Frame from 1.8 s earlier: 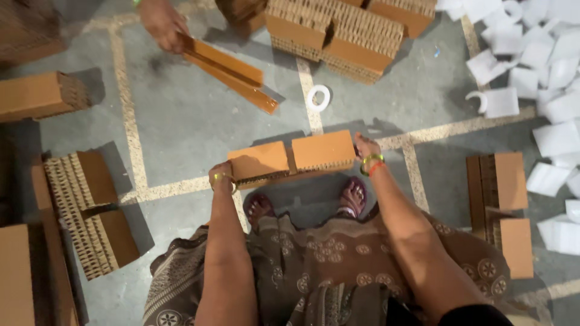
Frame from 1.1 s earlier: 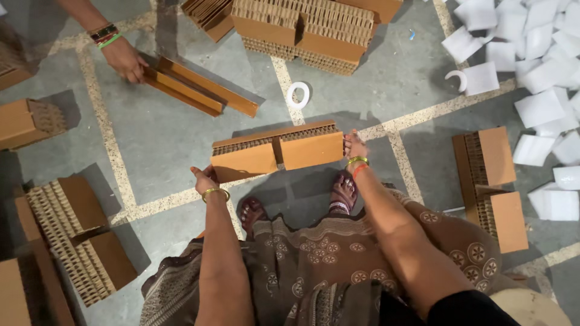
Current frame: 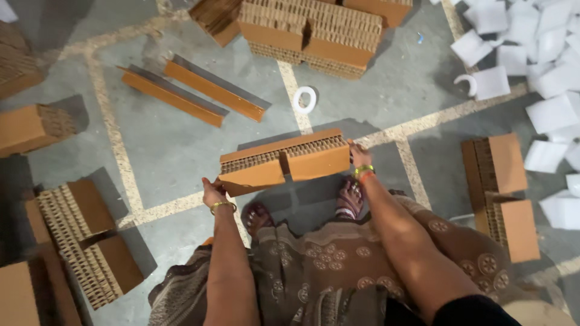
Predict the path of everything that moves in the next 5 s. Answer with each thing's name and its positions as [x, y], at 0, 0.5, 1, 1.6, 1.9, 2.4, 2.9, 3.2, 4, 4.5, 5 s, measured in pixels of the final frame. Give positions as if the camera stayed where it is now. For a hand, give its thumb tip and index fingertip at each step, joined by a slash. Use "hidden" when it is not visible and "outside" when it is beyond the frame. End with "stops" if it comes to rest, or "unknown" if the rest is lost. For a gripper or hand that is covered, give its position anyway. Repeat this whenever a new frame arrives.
honeycomb cardboard block with brown edge strip: [285, 163] [282, 161] [289, 178] [287, 161] [287, 162] [287, 163] [287, 174] [288, 175] [281, 156] [280, 156] [284, 166]
left hand: [200, 177]/[215, 180] [201, 176]/[217, 176] [214, 167]/[221, 180] [212, 164]/[213, 168] [223, 159]/[223, 163] [221, 162]/[226, 169] [220, 172]/[233, 180] [219, 170]/[229, 178] [210, 164]/[215, 178] [211, 161]/[214, 163] [207, 166]/[217, 174]
right hand: [349, 136]/[346, 143] [346, 133]/[346, 142] [346, 140]/[347, 144] [342, 126]/[348, 119] [337, 131]/[344, 122] [336, 128]/[339, 133] [340, 139]/[343, 141] [338, 136]/[342, 137] [346, 120]/[341, 129] [344, 118]/[340, 123] [343, 133]/[342, 145]

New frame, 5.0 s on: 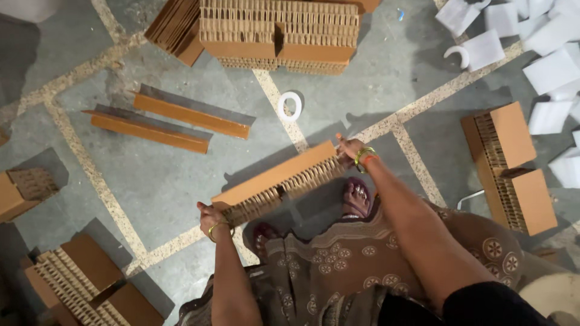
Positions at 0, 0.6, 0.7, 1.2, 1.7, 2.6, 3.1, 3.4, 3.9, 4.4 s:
honeycomb cardboard block with brown edge strip: [280, 184] [284, 197] [284, 195] [280, 195] [285, 197] [284, 196] [286, 196] [296, 188] [287, 190] [285, 198]
left hand: [199, 202]/[211, 205] [214, 180]/[215, 185] [216, 182]/[217, 186] [258, 178]/[255, 180] [279, 169]/[276, 172] [214, 177]/[219, 183] [235, 173]/[234, 177] [275, 164]/[274, 169] [276, 163]/[272, 167] [205, 188]/[214, 193]
right hand: [334, 136]/[336, 148] [315, 144]/[318, 136] [316, 144]/[319, 137] [299, 157]/[300, 152] [282, 169]/[289, 165] [314, 148]/[319, 150] [311, 150]/[316, 155] [275, 170]/[281, 173] [276, 166]/[282, 167] [320, 150]/[321, 149]

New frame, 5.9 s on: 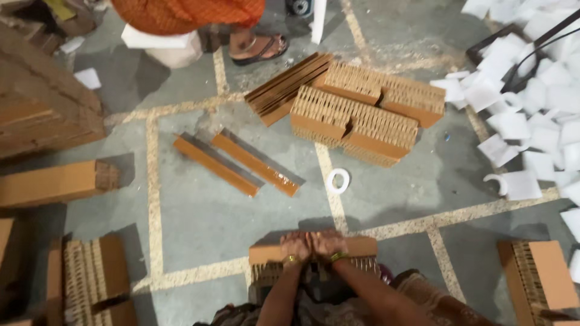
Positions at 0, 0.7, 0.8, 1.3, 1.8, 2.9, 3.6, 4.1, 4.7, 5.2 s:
honeycomb cardboard block with brown edge strip: [313, 260] [314, 258] [313, 259] [313, 259] [316, 257] [318, 257] [319, 254] [326, 257] [317, 262] [316, 257]
left hand: [306, 233]/[300, 236] [259, 230]/[258, 234] [259, 232]/[257, 233] [308, 235]/[302, 236] [307, 233]/[303, 233] [273, 227]/[270, 226] [309, 227]/[304, 230] [273, 215]/[271, 221] [269, 216]/[267, 224] [246, 234]/[257, 248]
right hand: [315, 233]/[323, 240] [353, 225]/[357, 232] [353, 226]/[357, 232] [309, 235]/[315, 238] [314, 233]/[319, 236] [353, 222]/[356, 231] [310, 234]/[317, 238] [354, 232]/[359, 236] [358, 225]/[359, 227] [375, 235]/[376, 228]

